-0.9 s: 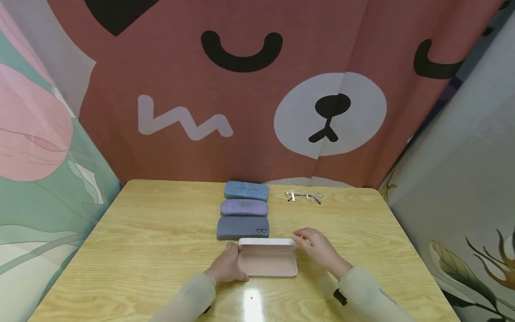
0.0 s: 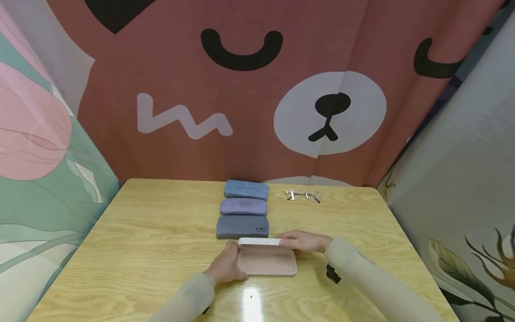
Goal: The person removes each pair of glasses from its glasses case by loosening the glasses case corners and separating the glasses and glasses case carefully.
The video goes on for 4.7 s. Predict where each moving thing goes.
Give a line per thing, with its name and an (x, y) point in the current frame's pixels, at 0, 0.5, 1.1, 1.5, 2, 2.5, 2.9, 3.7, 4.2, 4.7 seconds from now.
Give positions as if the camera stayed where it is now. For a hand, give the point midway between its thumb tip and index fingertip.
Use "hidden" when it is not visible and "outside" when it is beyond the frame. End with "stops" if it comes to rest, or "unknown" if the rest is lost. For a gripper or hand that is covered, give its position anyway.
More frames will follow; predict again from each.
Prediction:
white glasses case: (267, 257) (267, 259) (267, 259) (266, 260) (264, 261) (242, 251) (228, 240) (209, 222) (200, 211) (195, 200)
left hand: (246, 265) (246, 264) (247, 264) (246, 264) (248, 263) (225, 255) (210, 244) (192, 225) (184, 214) (178, 202)
right hand: (278, 243) (278, 251) (277, 259) (276, 264) (277, 265) (260, 254) (246, 244) (226, 224) (218, 213) (213, 201)

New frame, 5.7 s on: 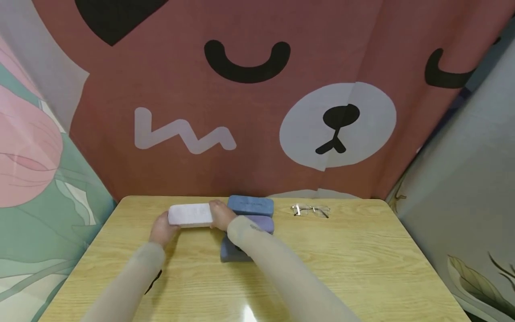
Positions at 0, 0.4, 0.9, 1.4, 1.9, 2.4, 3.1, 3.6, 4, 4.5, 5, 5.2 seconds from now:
white glasses case: (192, 216) (195, 217) (196, 215) (198, 210) stops
gray glasses case: (235, 251) (235, 251) (235, 251) (235, 251) (235, 251) (235, 251) (235, 251) (235, 251) (235, 251) (235, 251) (235, 251) (252, 252)
left hand: (176, 221) (178, 223) (180, 223) (181, 218) (181, 215) (183, 212) (197, 222) (207, 229) (212, 236) (220, 242) (227, 248) (228, 248)
right hand: (210, 217) (212, 219) (215, 218) (219, 215) (219, 212) (222, 208) (233, 220) (245, 227) (251, 230) (258, 234) (263, 238) (263, 241)

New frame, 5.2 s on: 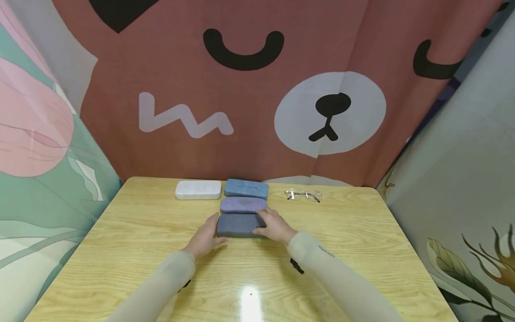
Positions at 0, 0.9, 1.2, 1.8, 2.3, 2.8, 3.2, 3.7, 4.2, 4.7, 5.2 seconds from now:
gray glasses case: (242, 225) (242, 224) (243, 226) (246, 227) (246, 232) (247, 237) (246, 243) (247, 250) (249, 256) (251, 262) (251, 262)
left hand: (224, 226) (227, 224) (227, 225) (229, 227) (230, 233) (230, 237) (229, 244) (229, 252) (231, 258) (232, 264) (233, 264)
right hand: (256, 221) (258, 225) (258, 227) (261, 227) (263, 231) (264, 235) unknown

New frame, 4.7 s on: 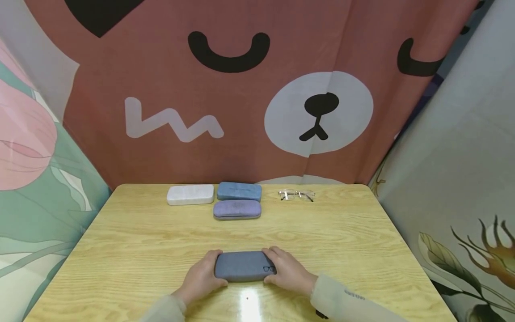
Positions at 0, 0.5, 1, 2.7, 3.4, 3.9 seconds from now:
right hand: (264, 265) (264, 265) (264, 266) (269, 257) (261, 245) (262, 244)

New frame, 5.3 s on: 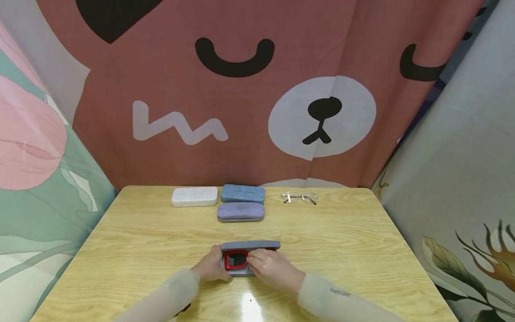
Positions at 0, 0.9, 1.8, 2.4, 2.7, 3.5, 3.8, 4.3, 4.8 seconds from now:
red-framed sunglasses: (249, 259) (250, 258) (250, 260) (251, 260) (250, 260) (251, 260) (251, 261) (255, 261) (270, 257)
right hand: (250, 265) (255, 258) (254, 260) (255, 261) (254, 261) (256, 260) (256, 261) (260, 262) (273, 258)

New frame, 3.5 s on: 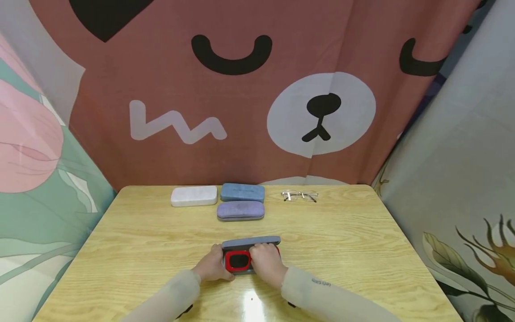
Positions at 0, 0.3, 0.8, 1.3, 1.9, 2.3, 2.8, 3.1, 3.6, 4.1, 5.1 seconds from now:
red-framed sunglasses: (251, 259) (252, 260) (256, 260) (270, 256) (287, 248) (299, 242) (306, 235) (307, 231) (308, 224) (307, 219) (306, 211)
right hand: (257, 259) (257, 260) (260, 261) (274, 257) (290, 250) (303, 244) (311, 237) (311, 233) (312, 225) (310, 220) (309, 213)

